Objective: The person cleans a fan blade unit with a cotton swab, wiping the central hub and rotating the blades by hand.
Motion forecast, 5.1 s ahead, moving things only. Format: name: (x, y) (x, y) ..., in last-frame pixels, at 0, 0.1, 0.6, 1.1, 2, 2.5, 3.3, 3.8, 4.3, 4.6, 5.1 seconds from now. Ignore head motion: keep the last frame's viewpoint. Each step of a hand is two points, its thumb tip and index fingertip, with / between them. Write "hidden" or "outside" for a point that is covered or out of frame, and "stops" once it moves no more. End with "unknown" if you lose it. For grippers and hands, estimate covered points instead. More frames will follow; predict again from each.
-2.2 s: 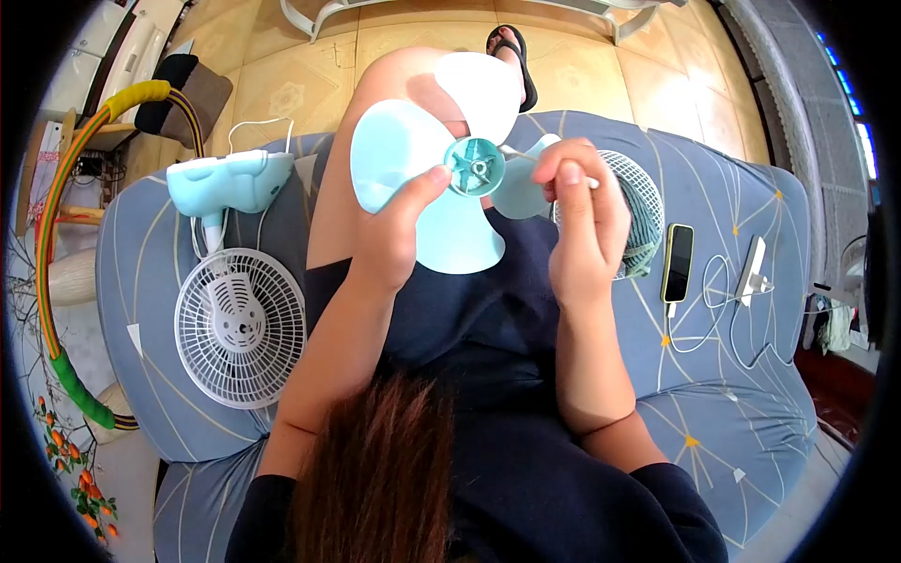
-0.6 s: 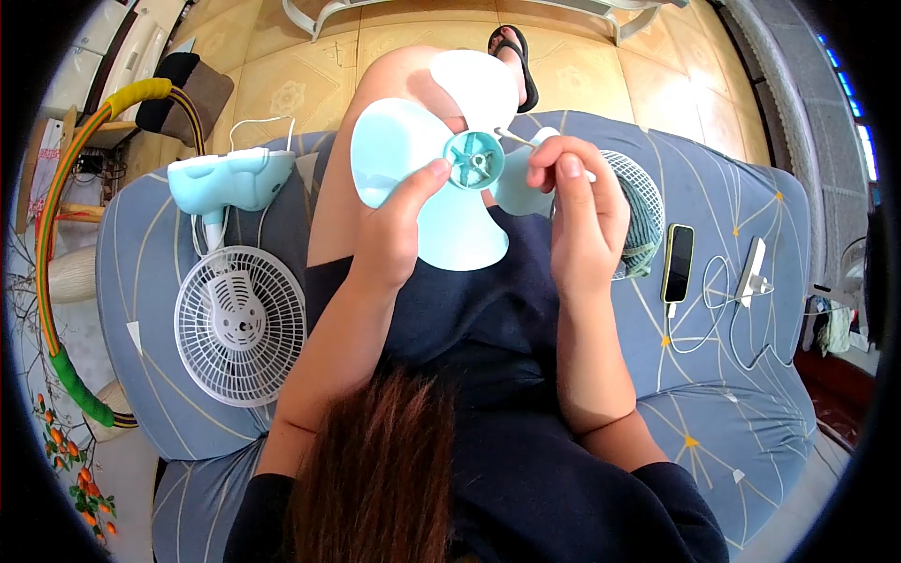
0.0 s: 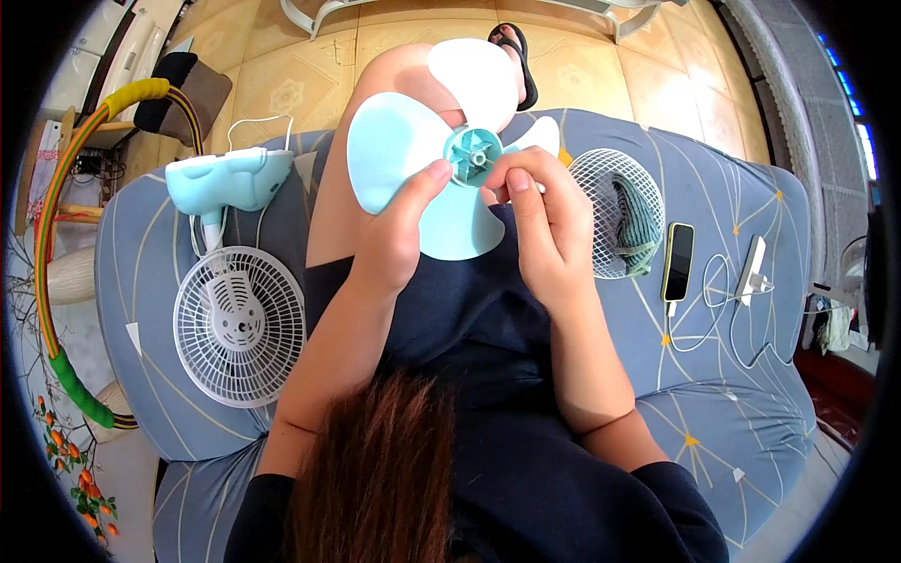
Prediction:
light blue fan blade unit: (473, 155) (471, 155) (470, 153) (463, 143) (472, 149) (496, 152) (482, 167) (479, 166) stops
cotton swab: (507, 172) (506, 172) (502, 177) (520, 163) (536, 152) (546, 151) (525, 165) (506, 165) (515, 161) (508, 165) (508, 162)
left hand: (440, 159)/(463, 118) (438, 159)/(463, 120) (433, 162)/(453, 110) (440, 162)/(443, 110) (416, 171)/(454, 104) (469, 206)/(450, 106) (457, 156)/(453, 113) (443, 153)/(458, 124) (442, 148)/(465, 126) unknown
right hand: (507, 175)/(492, 176) (506, 176)/(493, 179) (498, 184)/(492, 185) (519, 175)/(509, 168) (549, 157)/(515, 154) (564, 151)/(527, 151) (546, 164)/(519, 175) (517, 168)/(493, 167) (530, 162)/(506, 169) (519, 159)/(488, 171) (521, 162)/(497, 168)

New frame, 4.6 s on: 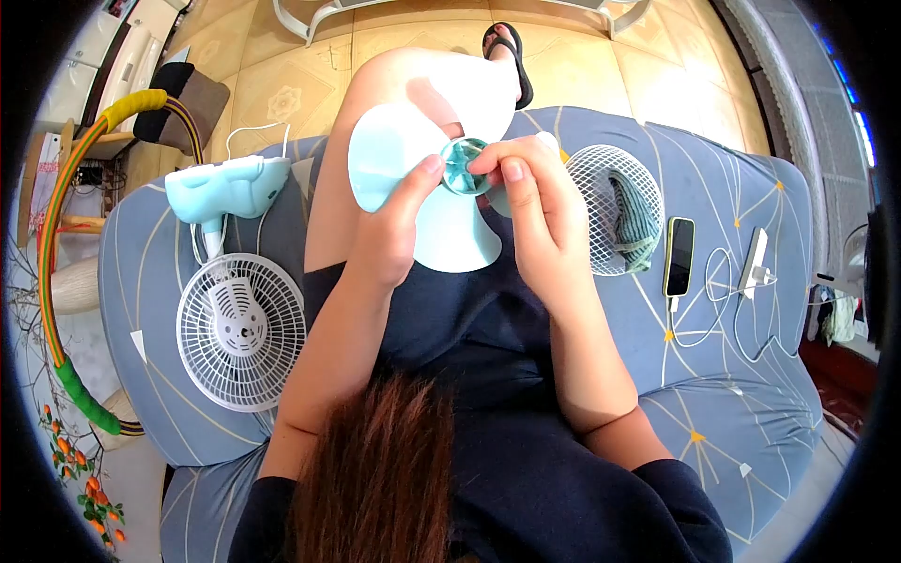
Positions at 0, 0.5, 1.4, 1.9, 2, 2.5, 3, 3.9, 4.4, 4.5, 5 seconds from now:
right hand: (507, 157)/(478, 170) (509, 159)/(486, 166) (502, 165)/(489, 172) (496, 171)/(486, 182) (497, 169)/(486, 174) (493, 173)/(486, 174) (501, 168)/(494, 170) stops

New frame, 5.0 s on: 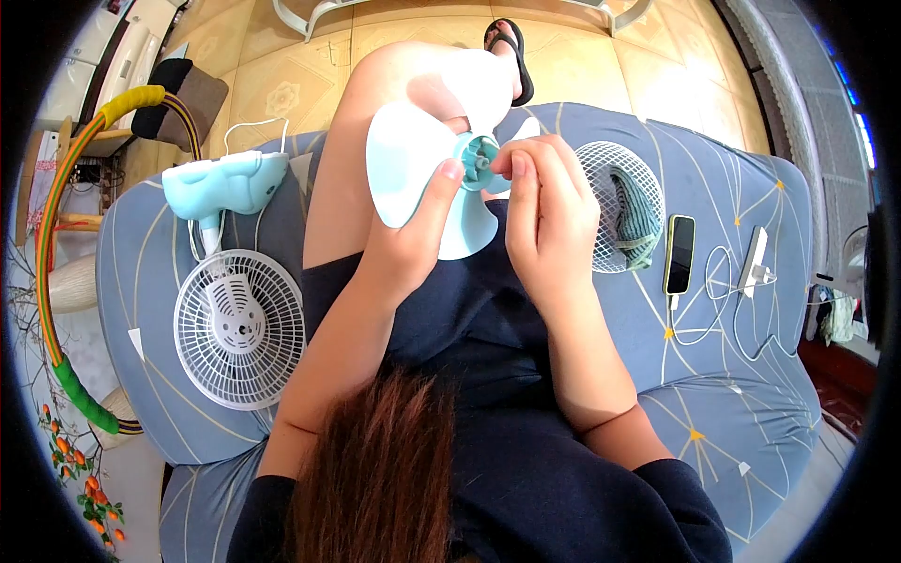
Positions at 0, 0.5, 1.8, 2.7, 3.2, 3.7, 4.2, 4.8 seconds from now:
right hand: (505, 164)/(502, 167) (512, 155)/(500, 161) (500, 157)/(495, 162) (515, 160)/(499, 165) (516, 162)/(502, 161) (503, 164)/(496, 162) (504, 158)/(487, 160) (533, 152)/(519, 160)

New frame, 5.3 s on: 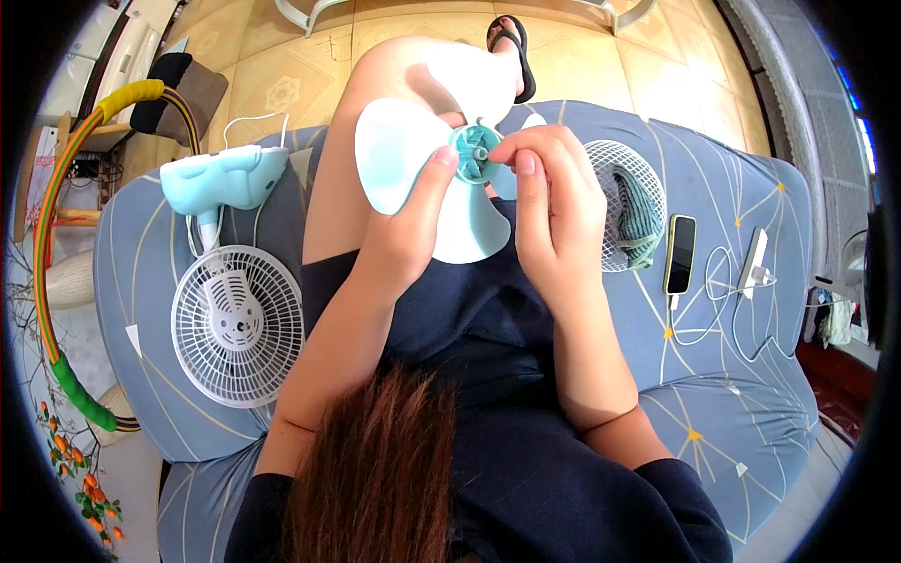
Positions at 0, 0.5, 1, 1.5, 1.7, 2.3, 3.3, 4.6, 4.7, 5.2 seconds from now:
cotton swab: (515, 156) (526, 156) (505, 158) (516, 157) (508, 159) (515, 159) (517, 161) (536, 160) (537, 161) (511, 159)
left hand: (446, 144)/(459, 116) (436, 146)/(458, 115) (438, 155)/(454, 115) (438, 152)/(457, 118) (442, 147)/(454, 113) (446, 151)/(456, 112) (448, 154)/(458, 116) (453, 159)/(461, 110) (448, 159)/(463, 119) (462, 158)/(474, 110)
right hand: (521, 155)/(505, 155) (516, 168)/(513, 158) (508, 161)/(492, 158) (514, 160)/(503, 157) (509, 160)/(494, 156) (520, 156)/(504, 160) (525, 149)/(504, 154) (531, 162)/(523, 163) (537, 160)/(527, 163) (518, 151)/(502, 156)

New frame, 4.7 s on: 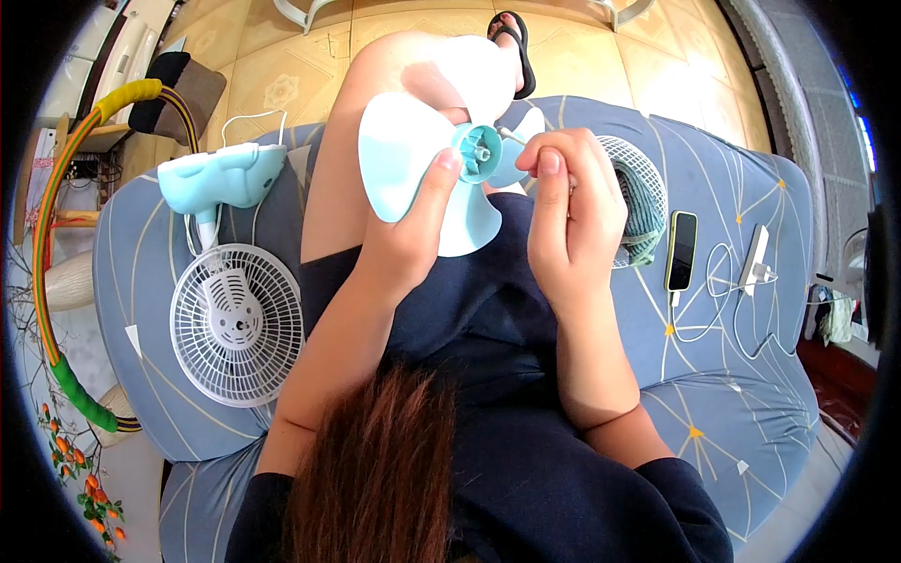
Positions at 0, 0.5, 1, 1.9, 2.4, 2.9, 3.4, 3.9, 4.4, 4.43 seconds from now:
light blue fan blade unit: (476, 152) (482, 156) (481, 156) (482, 165) (484, 171) (482, 169) (483, 169) (476, 167) (463, 163) (462, 163)
cotton swab: (538, 156) (511, 155) (512, 154) (540, 156) (527, 165) (523, 169) (524, 167) (534, 169) stops
left hand: (447, 155)/(462, 114) (461, 153)/(473, 105) (458, 157)/(466, 106) (446, 160)/(463, 129) (451, 171)/(467, 127) (452, 167)/(461, 120) (451, 167)/(467, 127) (445, 159)/(473, 123) (413, 143)/(470, 114) (418, 145)/(468, 115)
right hand: (537, 155)/(527, 159) (518, 146)/(501, 151) (509, 151)/(505, 151) (558, 143)/(527, 160) (538, 152)/(517, 178) (529, 154)/(512, 170) (534, 152)/(517, 176) (544, 156)/(523, 174) (548, 169)/(529, 182) (540, 168)/(523, 180)

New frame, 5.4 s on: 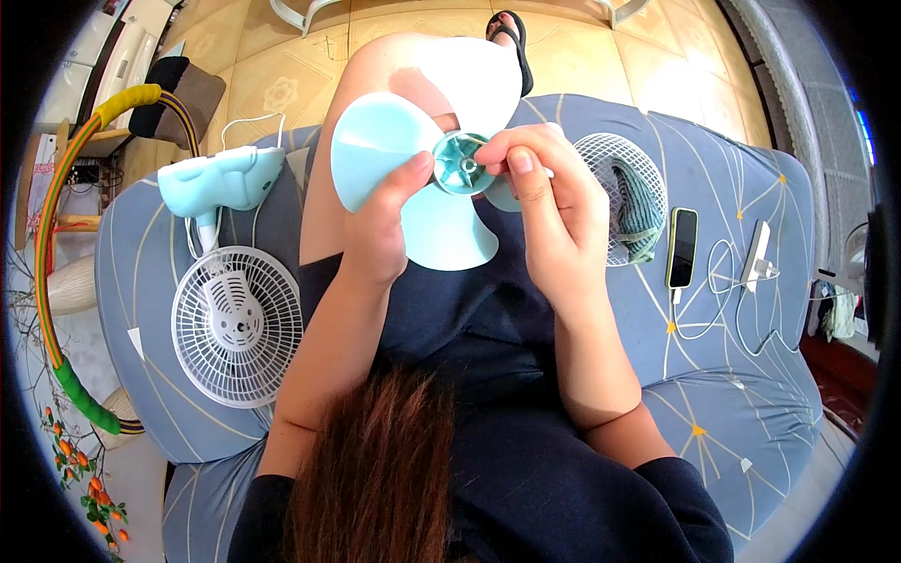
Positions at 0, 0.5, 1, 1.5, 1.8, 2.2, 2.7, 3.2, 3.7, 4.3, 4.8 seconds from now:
left hand: (416, 153)/(435, 120) (426, 151)/(445, 121) (419, 147)/(446, 116) (424, 148)/(448, 109) (418, 151)/(441, 118) (433, 159)/(446, 117) (430, 157)/(449, 121) (398, 145)/(447, 102) (417, 158)/(427, 114) (434, 170)/(437, 123) (440, 161)/(464, 113)
right hand: (514, 152)/(483, 155) (496, 155)/(471, 155) (509, 147)/(482, 152) (505, 152)/(482, 154) (504, 152)/(481, 154) (495, 152)/(479, 157) (501, 153)/(482, 156) (534, 162)/(507, 172) (511, 159)/(494, 168) (504, 167)/(494, 174) (513, 159)/(503, 163)

